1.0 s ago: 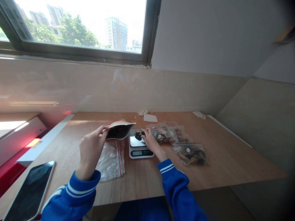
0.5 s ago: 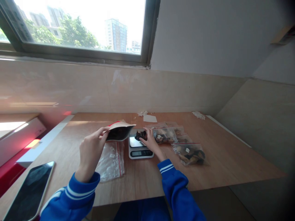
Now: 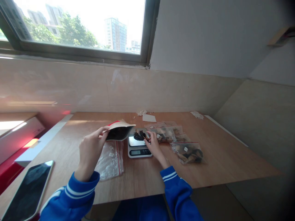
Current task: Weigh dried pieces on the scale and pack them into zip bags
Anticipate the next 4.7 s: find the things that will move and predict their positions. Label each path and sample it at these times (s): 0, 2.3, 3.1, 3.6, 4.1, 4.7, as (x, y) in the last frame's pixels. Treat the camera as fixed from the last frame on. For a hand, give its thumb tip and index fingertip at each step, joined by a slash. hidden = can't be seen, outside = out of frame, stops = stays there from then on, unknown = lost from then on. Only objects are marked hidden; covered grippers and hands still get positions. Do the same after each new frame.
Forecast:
brown paper pouch with red label: (119, 130) (114, 133) (112, 132) (112, 136) (112, 137) (110, 133)
left hand: (108, 131)/(108, 130) (111, 147)/(112, 142) (104, 145)/(105, 141) (107, 155)/(108, 152) (109, 154)/(109, 150) (103, 146)/(104, 143)
right hand: (146, 139)/(146, 132) (118, 150)/(114, 149) (118, 153)/(111, 149) unknown

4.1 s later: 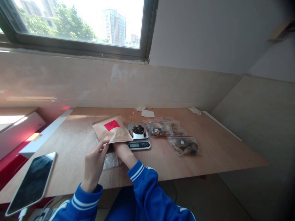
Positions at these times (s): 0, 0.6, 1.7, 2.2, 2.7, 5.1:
brown paper pouch with red label: (112, 130) (110, 126) (108, 125) (109, 125) stops
left hand: (109, 145)/(109, 142) (104, 138)/(104, 135) (100, 138)/(101, 134) (100, 138)/(101, 135) (102, 140)/(103, 136) (102, 143)/(103, 141)

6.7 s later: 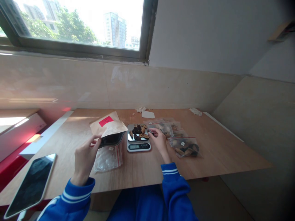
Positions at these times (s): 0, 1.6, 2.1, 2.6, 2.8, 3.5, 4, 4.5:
brown paper pouch with red label: (108, 126) (109, 127) (109, 129) (108, 128) (108, 128) (104, 118) (103, 116) (103, 115)
left hand: (101, 140)/(101, 137) (102, 143)/(103, 141) (102, 146)/(103, 143) (101, 145)/(102, 142) (100, 141)/(100, 137) (93, 107)/(88, 104) (97, 115)/(83, 104) (102, 127)/(100, 124)
right hand: (150, 132)/(149, 130) (114, 150)/(106, 145) unknown

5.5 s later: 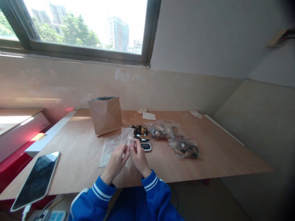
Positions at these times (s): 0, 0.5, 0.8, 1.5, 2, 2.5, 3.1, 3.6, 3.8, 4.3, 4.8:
clear zip bag with red seal: (127, 141) (122, 143) (125, 138) (125, 136) stops
bunch of dark dried pieces: (140, 132) (140, 132) (140, 132) (140, 132) (133, 130) (137, 129) stops
left hand: (129, 150)/(127, 154) (121, 133)/(119, 139) (122, 128)/(121, 134) (122, 132)/(121, 138) (121, 132)/(121, 138) (120, 132)/(120, 139) (120, 132)/(120, 138) (120, 132)/(120, 138) (120, 132)/(120, 139) (117, 132)/(119, 138) (118, 132)/(119, 138)
right hand: (130, 146)/(129, 141) (147, 137)/(147, 131) (145, 137)/(145, 130) (146, 131)/(144, 130) (136, 126)/(134, 125) (138, 136)/(145, 131) (151, 138)/(148, 132) (128, 126)/(125, 120) (127, 128)/(125, 124) (131, 121)/(128, 120) (144, 132)/(141, 127)

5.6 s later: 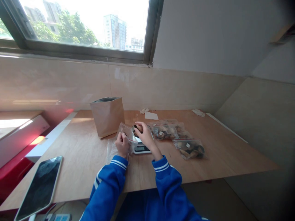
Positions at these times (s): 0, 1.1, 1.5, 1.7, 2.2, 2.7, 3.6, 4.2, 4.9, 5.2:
bunch of dark dried pieces: (138, 129) (140, 131) (140, 131) (140, 131) (139, 131) (140, 131) (131, 132) (132, 139) stops
right hand: (136, 128)/(135, 123) (148, 132)/(143, 131) (147, 161)/(144, 162) (144, 155)/(140, 155) (139, 127)/(138, 122) (138, 132)/(140, 129) (127, 134)/(127, 133) (128, 125)/(128, 129) (139, 129)/(136, 127) (131, 124)/(129, 121)

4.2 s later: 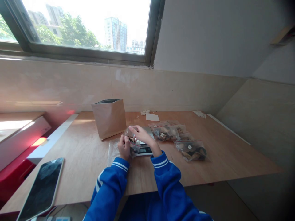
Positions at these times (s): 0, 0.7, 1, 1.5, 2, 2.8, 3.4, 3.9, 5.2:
clear zip bag with red seal: (132, 142) (130, 141) (131, 140) (131, 138) (142, 145) (146, 151) stops
bunch of dark dried pieces: (133, 141) (131, 141) (131, 140) (132, 138) (142, 149) (146, 154) stops
left hand: (126, 137)/(126, 143) (122, 135)/(124, 141) (122, 135)/(125, 141) (122, 135)/(124, 142) (129, 135)/(126, 131) (133, 142)/(132, 144) (130, 143)/(130, 144) (131, 144)/(132, 144) (133, 144)/(131, 144)
right hand: (130, 127)/(129, 130) (140, 130)/(137, 129) (132, 126)/(130, 123) (131, 147)/(139, 131) (156, 138)/(150, 139) (159, 142)/(157, 142) (160, 142)/(158, 143) (162, 142)/(158, 143) (158, 143)/(156, 143)

